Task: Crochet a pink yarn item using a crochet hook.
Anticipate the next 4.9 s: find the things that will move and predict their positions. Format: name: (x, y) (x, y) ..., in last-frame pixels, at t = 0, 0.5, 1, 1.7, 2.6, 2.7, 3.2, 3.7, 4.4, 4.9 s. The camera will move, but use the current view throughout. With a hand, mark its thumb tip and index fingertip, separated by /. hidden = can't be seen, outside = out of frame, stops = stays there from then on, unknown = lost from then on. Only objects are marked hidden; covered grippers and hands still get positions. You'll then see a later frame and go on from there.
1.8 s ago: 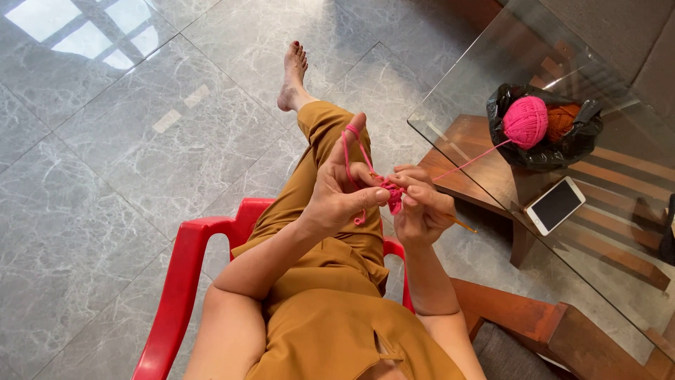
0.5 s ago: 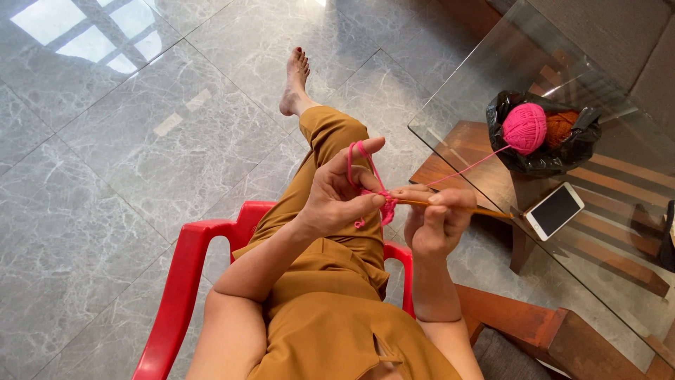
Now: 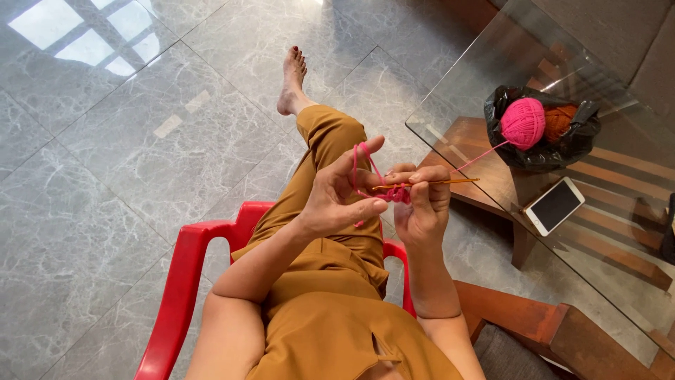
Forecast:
orange crochet hook: (426, 184) (412, 217) (424, 204) (432, 224) (443, 214) (435, 197) (403, 182) (425, 178) (421, 206) (431, 181)
pink crochet piece: (395, 195) (386, 189) (391, 192) (381, 203) (369, 215) (372, 211) (380, 185) (401, 182) (405, 188) (414, 188)
left hand: (388, 212)/(380, 137) (391, 190)/(361, 133) (383, 192)/(364, 123) (377, 197)/(372, 136) (371, 209)/(383, 159) (377, 200)/(381, 156) (388, 185)/(370, 140) (382, 195)/(378, 147) (381, 208)/(383, 164) (378, 183)/(364, 126)
right hand: (424, 184)/(416, 184) (387, 194)/(390, 196) (413, 205)/(410, 194) (418, 219)/(418, 209) (433, 220)/(427, 208) (436, 205)/(424, 194) (404, 180)/(394, 178) (421, 180)/(417, 172) (407, 199)/(414, 191) (439, 184)/(429, 176)

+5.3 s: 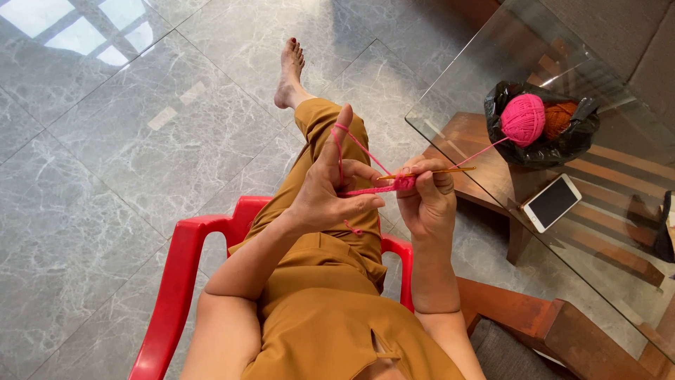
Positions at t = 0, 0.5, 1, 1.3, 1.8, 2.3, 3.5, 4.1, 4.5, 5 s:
orange crochet hook: (425, 174) (426, 173) (435, 187) (429, 205) (408, 220) (398, 210) (419, 176) (402, 185) (405, 196) (403, 200)
pink crochet piece: (404, 184) (394, 189) (388, 195) (384, 188) (374, 178) (384, 183) (384, 194) (388, 189) (385, 179) (380, 184)
left hand: (384, 204)/(345, 109) (379, 195)/(353, 112) (370, 196)/(358, 120) (368, 187)/(349, 121) (370, 172)/(342, 127) (383, 180)/(355, 123) (371, 186)/(365, 126) (379, 186)/(379, 131) (385, 179)/(359, 127) (376, 186)/(359, 122)
right hand: (429, 175)/(420, 173) (423, 173)/(413, 175) (419, 187)/(412, 187) (401, 200)/(399, 194) (383, 204)/(382, 198) (382, 192)/(386, 192) (416, 177)/(405, 178) (402, 185)/(398, 182) (387, 191)/(389, 182) (386, 197)/(384, 188)

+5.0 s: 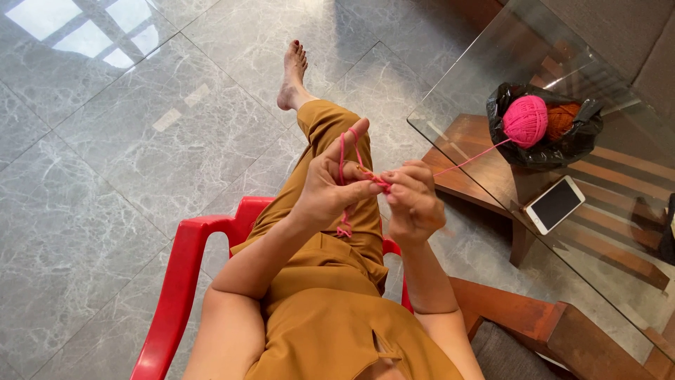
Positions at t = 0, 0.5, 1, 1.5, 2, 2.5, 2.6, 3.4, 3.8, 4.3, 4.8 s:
orange crochet hook: (406, 202) (434, 213) (437, 215) (429, 192) (429, 189) (410, 206) (423, 201) (423, 237) (434, 235) (448, 194) (450, 209)
pink crochet piece: (383, 186) (387, 202) (381, 207) (399, 192) (402, 195) (392, 188) (395, 192) (396, 206) (377, 206) (388, 207) (379, 207)
left hand: (379, 188)/(362, 124) (379, 195)/(372, 126) (373, 199)/(378, 128) (391, 195)/(378, 135) (396, 199)/(394, 146) (393, 192)/(383, 132) (388, 193)/(379, 131) (388, 196)/(389, 145) (374, 191)/(380, 148) (389, 204)/(399, 161) (383, 211)/(391, 161)
right hand: (388, 199)/(386, 190) (417, 208)/(416, 200) (421, 214)/(419, 202) (423, 193)/(419, 186) (420, 192)/(415, 188) (396, 203)/(398, 200) (413, 203)/(411, 194) (401, 228)/(408, 218) (418, 233)/(420, 219) (449, 198)/(440, 192) (437, 212)/(434, 201)

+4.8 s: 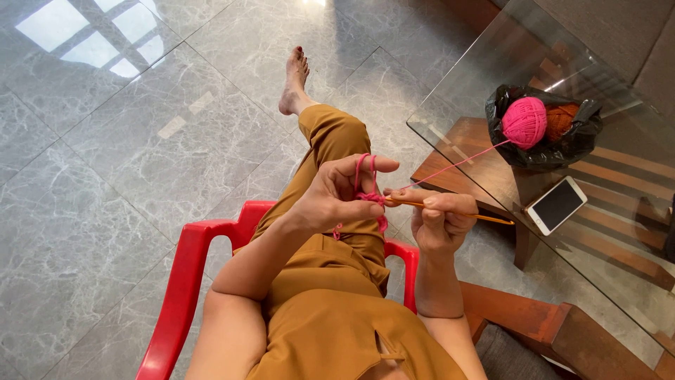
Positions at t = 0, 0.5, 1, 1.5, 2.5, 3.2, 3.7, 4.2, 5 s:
orange crochet hook: (448, 211) (444, 225) (432, 201) (435, 186) (475, 210) (446, 189) (433, 207) (432, 203) (435, 183)
pink crochet piece: (378, 210) (370, 215) (383, 199) (406, 187) (459, 229) (417, 195) (406, 186) (409, 197) (406, 190)
left hand: (382, 214)/(389, 164) (373, 222)/(394, 172) (388, 205)/(387, 165) (388, 197)/(397, 166) (382, 171)/(391, 115) (417, 216)/(377, 108) (407, 193)/(353, 119) (406, 206)/(397, 140) (398, 198)/(372, 123)
right hand: (435, 215)/(432, 203) (424, 229)/(417, 219) (425, 205)/(422, 199) (429, 184)/(429, 181) (485, 214)/(481, 207) (441, 190)/(441, 186) (415, 194)/(416, 193) (423, 201)/(421, 199) (434, 185)/(432, 179)

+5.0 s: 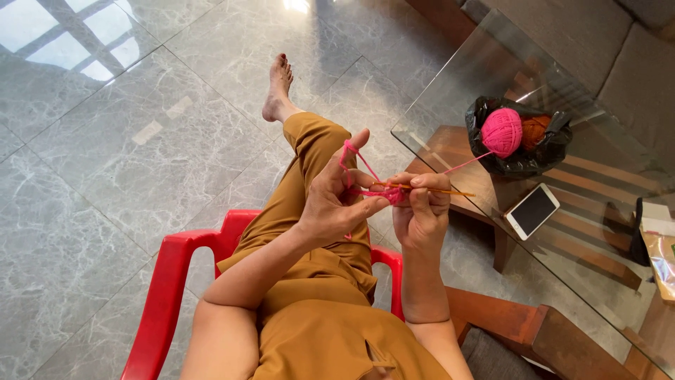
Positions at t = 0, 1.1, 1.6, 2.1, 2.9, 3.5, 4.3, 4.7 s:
orange crochet hook: (422, 189) (409, 221) (403, 214) (426, 193) (434, 190) (420, 216) (407, 205) (405, 210)
pink crochet piece: (394, 195) (380, 197) (389, 187) (393, 195) (389, 197) (382, 191) (377, 189) (377, 184)
left hand: (388, 204)/(362, 130) (381, 196)/(349, 121) (385, 194)/(351, 134) (386, 209)/(363, 129) (376, 195)/(366, 129) (366, 182)/(356, 139) (367, 175)/(355, 144) (370, 175)/(355, 139)
right hand: (421, 190)/(418, 185) (388, 207)/(389, 203) (385, 202)/(385, 196) (423, 195)/(418, 191) (429, 191)/(421, 190) (398, 206)/(395, 202) (398, 196)/(392, 191) (385, 197)/(383, 195)

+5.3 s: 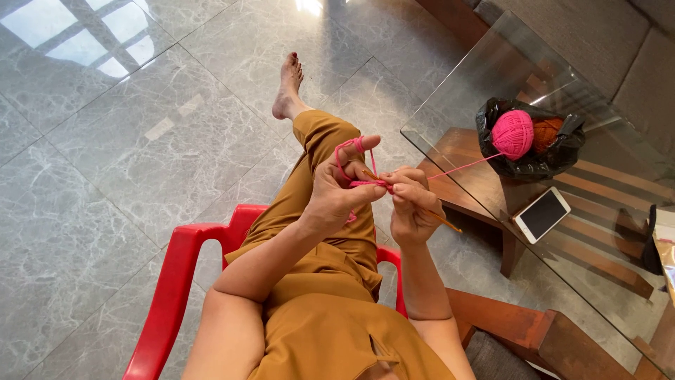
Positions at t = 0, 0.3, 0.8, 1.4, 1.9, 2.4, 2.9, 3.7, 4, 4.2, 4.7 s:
orange crochet hook: (412, 202) (432, 212) (437, 213) (422, 186) (420, 190) (399, 209) (431, 219) (438, 226) (430, 231) (435, 224) (421, 200)
pink crochet piece: (387, 187) (392, 197) (388, 205) (391, 198) (396, 198) (392, 186) (387, 197) (384, 207) (382, 204) (381, 207) (399, 198)
left hand: (383, 191)/(370, 140) (380, 192)/(372, 144) (377, 197)/(377, 147) (385, 189)/(385, 149) (394, 196)/(396, 156) (392, 185)/(382, 147) (382, 202)/(379, 156) (379, 207)/(383, 171) (377, 205)/(382, 168) (376, 205)/(382, 171) (401, 205)/(400, 175)
right hand: (398, 196)/(393, 191) (413, 205)/(409, 198) (421, 209)/(418, 201) (422, 186)/(419, 183) (415, 192)/(409, 186) (384, 198)/(389, 197) (413, 214)/(412, 204) (421, 223)/(418, 212) (408, 220)/(411, 214) (416, 219)/(418, 211) (419, 203)/(416, 195)

